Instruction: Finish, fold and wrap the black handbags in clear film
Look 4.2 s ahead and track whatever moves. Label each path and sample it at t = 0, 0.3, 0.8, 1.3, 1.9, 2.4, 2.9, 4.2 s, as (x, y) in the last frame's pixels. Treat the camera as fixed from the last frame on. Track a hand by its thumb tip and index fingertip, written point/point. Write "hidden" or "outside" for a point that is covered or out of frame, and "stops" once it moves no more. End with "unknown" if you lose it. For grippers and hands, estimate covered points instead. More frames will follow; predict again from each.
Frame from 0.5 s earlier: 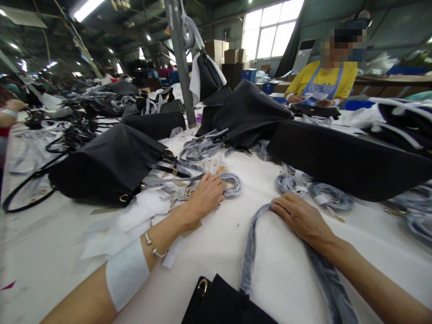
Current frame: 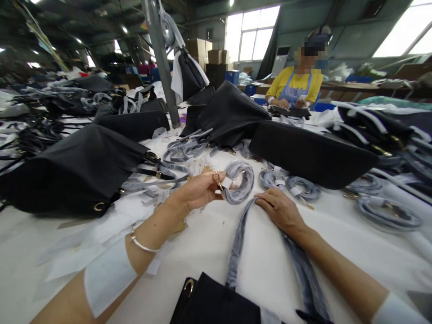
black handbag with wrapped handles: (226, 308) (239, 314) (245, 316) (251, 316) (245, 310) (245, 310) (225, 308) (216, 309)
coiled film-wrapped shoulder strap: (237, 183) (257, 211) (265, 232) (272, 243) (268, 246) (266, 223) (269, 223) (266, 220)
left hand: (229, 175)/(229, 182) (250, 198)/(252, 200) (255, 231)/(261, 208) (251, 207)/(257, 195) (255, 200)/(259, 202) (259, 209)/(257, 205) (258, 206)/(259, 203) (141, 217)/(144, 210)
right hand: (257, 200)/(255, 199) (262, 199)/(259, 202) (259, 198)/(256, 195) (267, 195)/(264, 195) (261, 228)/(256, 224) (258, 208)/(257, 202) (260, 210)/(262, 201) (261, 211)/(262, 201)

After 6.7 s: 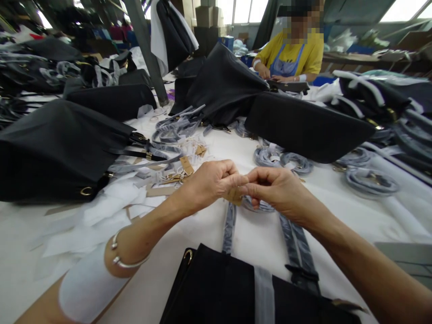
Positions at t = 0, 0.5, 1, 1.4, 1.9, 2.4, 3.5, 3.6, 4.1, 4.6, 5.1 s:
black handbag with wrapped handles: (253, 295) (253, 295) (253, 295) (253, 295) outside outside (258, 322) stops
brown hang tag with string: (234, 193) (242, 199) (243, 201) (295, 232) (284, 226) (275, 222) (278, 285) (256, 281) (226, 235) (227, 227) (212, 226)
left hand: (246, 177)/(237, 185) (237, 193)/(238, 192) (235, 189)/(236, 188) (226, 202)/(226, 204) (225, 234)/(227, 239) (229, 238)/(228, 221) (216, 230)/(210, 238) (215, 230)/(207, 239) (218, 221)/(212, 228) (214, 238)/(222, 231) (206, 226)/(207, 232)
right hand: (238, 187)/(239, 187) (248, 199)/(246, 202) (249, 202)/(250, 206) (278, 213)/(285, 217) (257, 233)/(264, 238) (247, 254)/(251, 261) (250, 260)/(244, 267) (251, 265)/(239, 268) (223, 246)/(230, 256) (224, 231)/(233, 245) (229, 222)/(223, 218)

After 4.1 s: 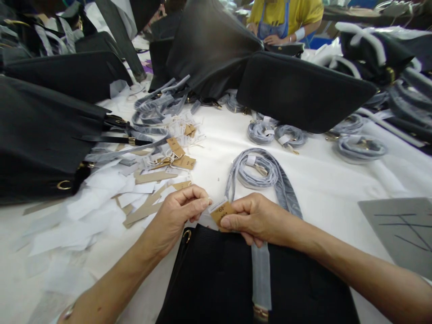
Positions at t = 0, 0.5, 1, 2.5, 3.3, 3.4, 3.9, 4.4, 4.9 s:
black handbag with wrapped handles: (257, 288) (257, 288) (257, 288) (249, 252) (221, 244) (222, 244) (233, 245) (232, 246) (229, 245)
brown hang tag with string: (221, 213) (221, 206) (206, 207) (206, 214) stops
paper wrapping strip: hidden hidden hidden hidden (149, 205) (149, 205) (149, 205) (148, 212) (148, 217)
left hand: (212, 201)/(206, 208) (209, 218)/(216, 210) (199, 207)/(200, 213) (235, 160)/(248, 155) (249, 158)/(249, 157) (251, 157)/(250, 158) stops
right hand: (219, 224)/(226, 232) (219, 210)/(229, 221) (222, 201)/(217, 198) (252, 165)/(250, 161) (253, 159)/(250, 154) (256, 160)/(253, 156) (257, 153)/(258, 155) (151, 211)/(155, 210) (151, 209)/(151, 212)

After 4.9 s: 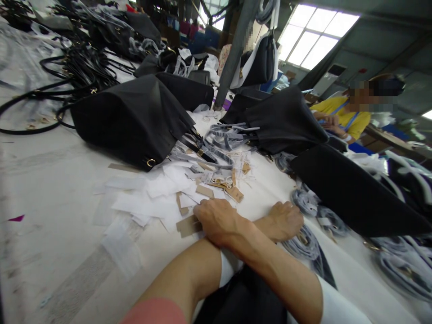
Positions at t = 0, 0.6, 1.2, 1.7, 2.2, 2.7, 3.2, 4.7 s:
black handbag with wrapped handles: (243, 302) (242, 300) (241, 300) (246, 295) (273, 317) outside outside (280, 318)
coiled film-wrapped shoulder strap: (300, 243) (302, 243) (303, 242) (304, 243) (298, 238) (310, 237) (317, 239) (308, 241)
paper wrapping strip: (189, 222) (185, 223) (183, 225) (193, 216) (291, 217) (315, 247) (309, 242) (292, 221)
left hand: (299, 221)/(295, 222) (299, 221)/(295, 222) (299, 222)/(295, 222) (297, 220)/(294, 223) (298, 221)/(295, 221) (291, 217)/(296, 217) (298, 219)/(303, 218) (294, 224)/(300, 221)
right hand: (206, 220)/(201, 221) (203, 231)/(199, 231) (200, 232)/(196, 230) (209, 213)/(204, 201) (325, 216)/(311, 208) (342, 268)/(330, 255) (326, 256)/(319, 250) (296, 211)/(295, 212)

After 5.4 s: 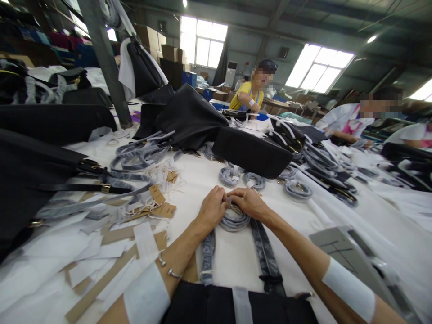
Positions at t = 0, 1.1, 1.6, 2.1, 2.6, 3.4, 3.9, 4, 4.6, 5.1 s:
black handbag with wrapped handles: (238, 309) (235, 310) (238, 310) (238, 311) (249, 319) outside outside outside outside outside
coiled film-wrapped shoulder strap: (234, 216) (234, 217) (234, 219) (235, 221) (245, 222) (255, 227) (252, 224) (250, 224) (246, 225) (244, 229)
paper wrapping strip: (227, 200) (227, 200) (230, 201) (231, 205) (237, 213) (243, 220) (241, 218) (244, 218) (249, 215) (250, 219)
piece of clear tape: hidden hidden hidden hidden hidden outside outside outside (257, 211) (252, 220)
left hand: (224, 202)/(225, 202) (233, 196)/(231, 207) (235, 200)/(230, 201) (237, 206)/(234, 207) (240, 213)/(237, 212) (253, 219)/(245, 213) (252, 219)/(242, 210) (252, 220)/(242, 210) (250, 219)/(242, 210) (250, 222)/(244, 213)
right hand: (232, 198)/(225, 200) (236, 204)/(228, 204) (232, 204)/(229, 208) (234, 206)/(237, 203) (266, 209)/(263, 198) outside outside unknown

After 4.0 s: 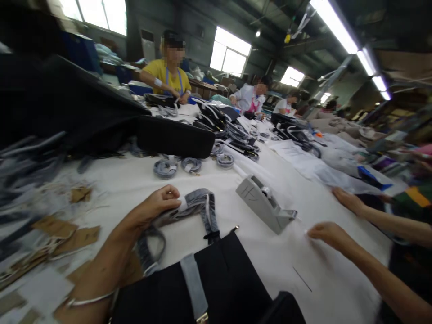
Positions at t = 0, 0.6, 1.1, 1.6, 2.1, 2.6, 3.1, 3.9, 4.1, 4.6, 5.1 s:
black handbag with wrapped handles: (203, 288) (181, 297) (185, 298) (185, 299) (188, 314) outside outside outside outside outside outside
coiled film-wrapped shoulder strap: (184, 207) (178, 210) (180, 214) (177, 212) (173, 202) (184, 198) (188, 216) stops
piece of clear tape: (281, 217) (183, 194) (187, 202) hidden hidden hidden hidden hidden hidden hidden hidden
left hand: (184, 203)/(177, 198) (184, 202)/(177, 197) (186, 205)/(180, 199) (183, 203)/(178, 198) (154, 181)/(154, 173) (185, 209)/(183, 188) (166, 269)/(169, 255) unknown

